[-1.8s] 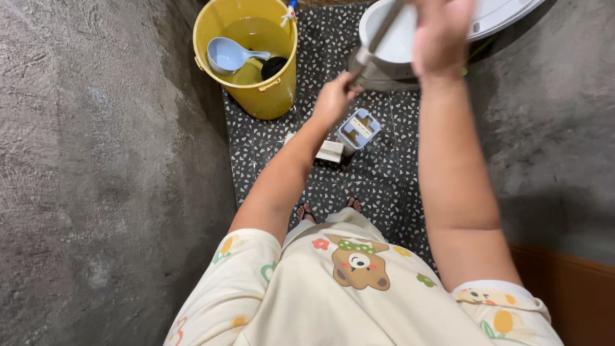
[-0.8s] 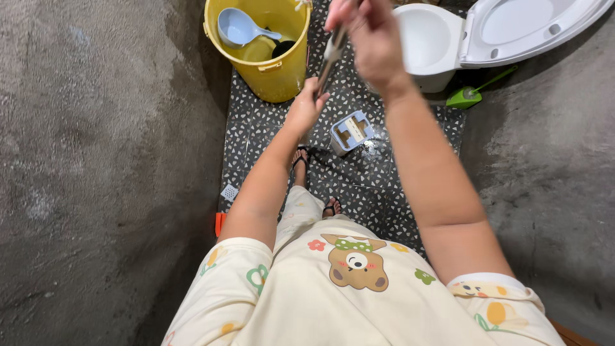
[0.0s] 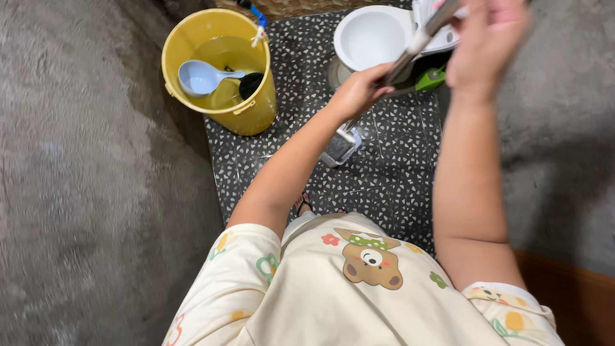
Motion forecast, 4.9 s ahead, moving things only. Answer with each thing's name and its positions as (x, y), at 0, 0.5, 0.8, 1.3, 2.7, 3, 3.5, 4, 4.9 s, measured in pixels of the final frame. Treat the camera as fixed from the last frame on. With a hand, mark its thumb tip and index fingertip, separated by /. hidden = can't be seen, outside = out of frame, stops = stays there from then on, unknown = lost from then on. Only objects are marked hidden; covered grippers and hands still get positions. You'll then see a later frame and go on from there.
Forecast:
flat mop with metal handle: (400, 65) (422, 72) (399, 79) (403, 66) (417, 56) (352, 68) (322, 108) (345, 176) (527, 329)
left hand: (394, 91)/(402, 64) (412, 97)/(419, 71) (386, 101)/(398, 72) (344, 108)/(342, 84) (324, 111)/(323, 103) (342, 97)/(331, 68) (308, 130)/(304, 122) (340, 172)/(331, 166) (502, 308)/(518, 292)
right hand: outside/(466, 2) (490, 14)/outside (428, 33)/(425, 36) (380, 82)/(380, 86) outside (385, 26)/(382, 32) (326, 92)/(338, 79) (363, 183)/(367, 185) outside

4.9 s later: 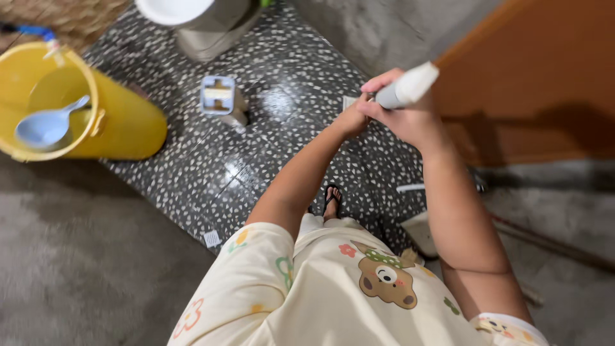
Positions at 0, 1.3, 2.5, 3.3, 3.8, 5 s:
flat mop with metal handle: (375, 98) (583, 212) (428, 55) (467, 118) (353, 89) (445, 94)
left hand: (381, 108)/(382, 85) (561, 218)/(556, 208) (421, 74)/(423, 67) (466, 138)/(469, 128) (361, 108)/(368, 94) (453, 109)/(455, 97)
right hand: (362, 104)/(373, 95) outside (439, 20)/(439, 24) (484, 103)/(486, 99) (349, 59)/(354, 59) (446, 64)/(449, 66)

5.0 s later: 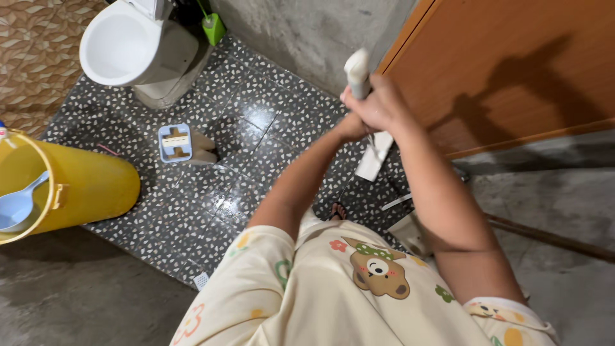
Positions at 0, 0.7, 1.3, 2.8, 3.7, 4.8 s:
flat mop with metal handle: (365, 115) (247, 44) (119, 0) (121, 23) (99, 81) (207, 137)
left hand: (385, 124)/(385, 111) (272, 61)/(276, 47) (153, 9)/outside (149, 29)/(143, 24) (125, 80)/(124, 75) (226, 127)/(223, 120)
right hand: (345, 95)/(350, 95) (196, 9)/(208, 5) outside outside (60, 76)/(52, 72) (165, 146)/(178, 138)

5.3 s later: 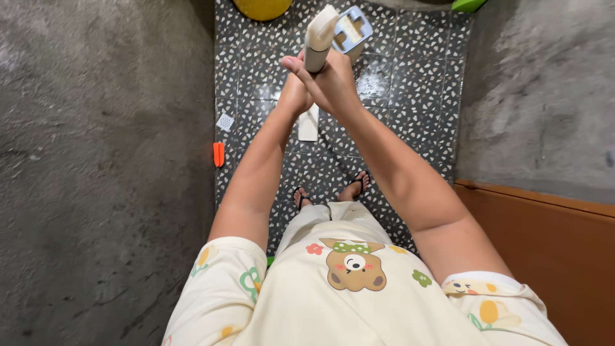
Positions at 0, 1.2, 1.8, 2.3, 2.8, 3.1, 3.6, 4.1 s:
flat mop with metal handle: (312, 77) (268, 101) (318, 100) (263, 124) (189, 163) (188, 175) (230, 149) (263, 137)
left hand: (331, 72)/(327, 52) (276, 130)/(260, 107) (340, 114)/(327, 91) (282, 121)/(276, 124) (211, 155)/(211, 152) (204, 158)/(210, 152) (247, 145)/(259, 130) (275, 136)/(275, 138)
right hand: (286, 63)/(299, 65) (289, 118)/(288, 115) (343, 110)/(340, 108) (265, 142)/(263, 137) (169, 204)/(161, 188) (161, 221)/(156, 203) (213, 173)/(214, 166) (274, 159)/(273, 154)

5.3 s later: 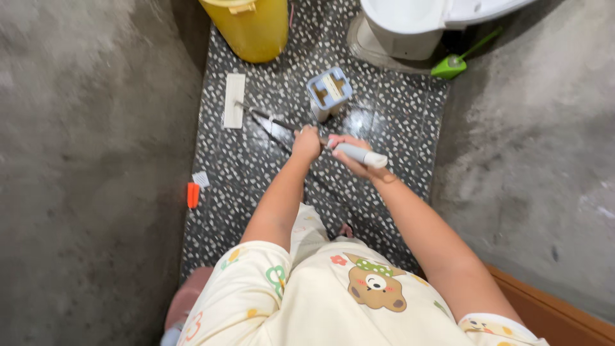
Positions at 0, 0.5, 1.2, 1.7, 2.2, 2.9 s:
flat mop with metal handle: (298, 133) (268, 87) (365, 70) (360, 75) (340, 79) (308, 89)
left hand: (320, 142)/(316, 136) (296, 103)/(294, 98) (380, 79)/(361, 83) (361, 81)/(355, 81) (341, 81)/(340, 66) (314, 99)/(315, 90)
right hand: (335, 155)/(332, 149) (304, 105)/(301, 96) (379, 46)/(379, 46) (361, 53)/(368, 48) (331, 76)/(340, 62) (289, 68)/(307, 61)

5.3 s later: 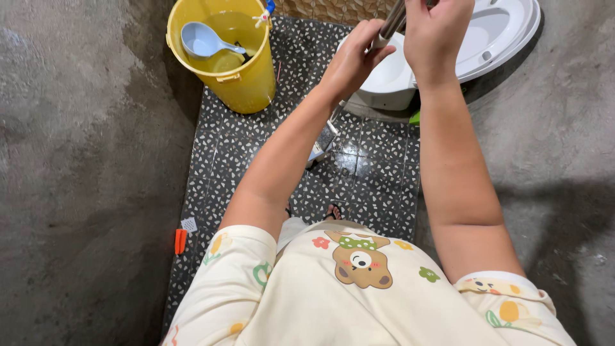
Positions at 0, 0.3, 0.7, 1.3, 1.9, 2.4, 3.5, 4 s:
flat mop with metal handle: (370, 53) (366, 46) (342, 60) (349, 69) (353, 70) (336, 51) (416, 118) (437, 189)
left hand: (392, 49)/(388, 27) (385, 53)/(382, 34) (352, 73)/(351, 58) (284, 109)/(299, 93) (274, 113)/(282, 105) (278, 114)/(283, 105) (300, 125)/(305, 120) (345, 157)/(350, 153)
right hand: outside outside (346, 18)/(356, 13) (332, 78)/(337, 77) (327, 84)/(334, 80) outside/(361, 0) (534, 82)/(521, 90) (453, 174)/(459, 183)

